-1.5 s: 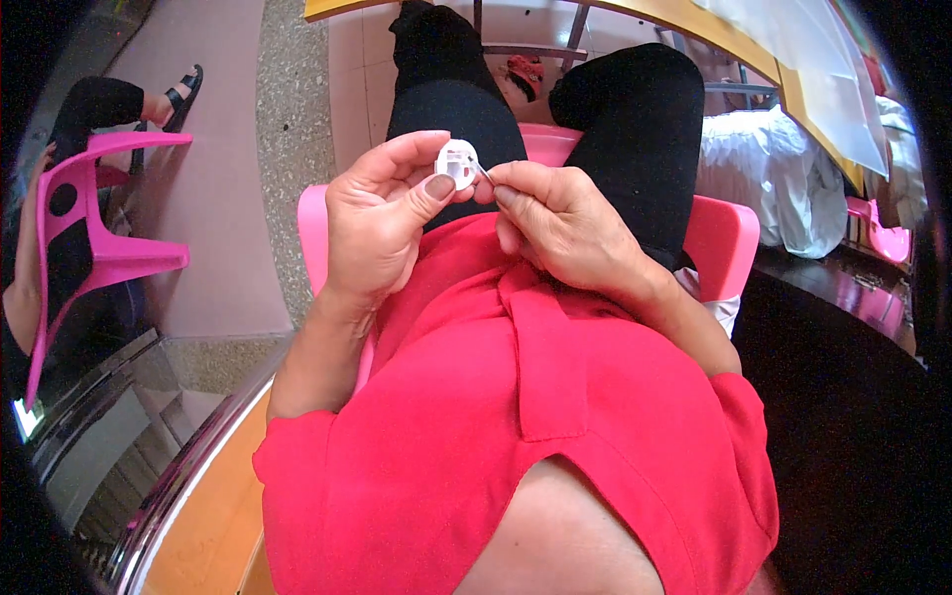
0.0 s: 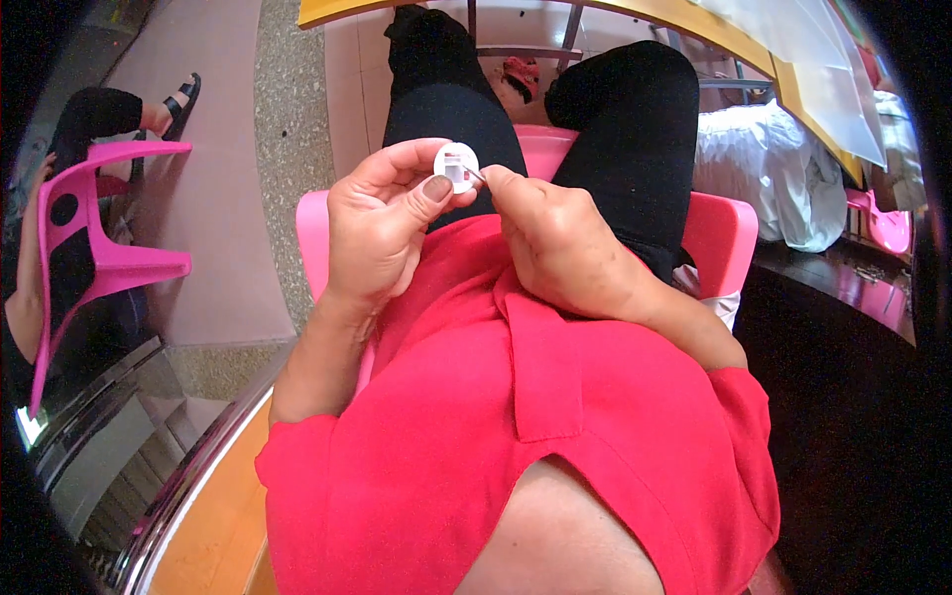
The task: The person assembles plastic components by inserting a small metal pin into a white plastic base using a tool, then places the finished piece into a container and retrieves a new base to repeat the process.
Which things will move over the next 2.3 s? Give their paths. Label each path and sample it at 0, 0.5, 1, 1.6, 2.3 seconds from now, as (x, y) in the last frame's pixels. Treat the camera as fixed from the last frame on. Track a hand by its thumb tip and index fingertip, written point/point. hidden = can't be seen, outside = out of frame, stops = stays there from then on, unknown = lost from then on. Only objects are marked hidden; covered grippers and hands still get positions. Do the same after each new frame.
round white plastic base: (457, 167) (459, 167) (458, 167) (467, 190) (458, 186)
small screwdriver with clear pink handle: (478, 176) (477, 179) (474, 179) (612, 222) (504, 174)
left hand: (444, 182)/(446, 146) (448, 182)/(448, 146) (446, 179)/(448, 147) (461, 192)/(463, 170) (427, 177)/(452, 159)
right hand: (506, 219)/(504, 194) (509, 222)/(504, 194) (507, 216)/(503, 181) (514, 218)/(502, 175) (552, 201)/(528, 154)

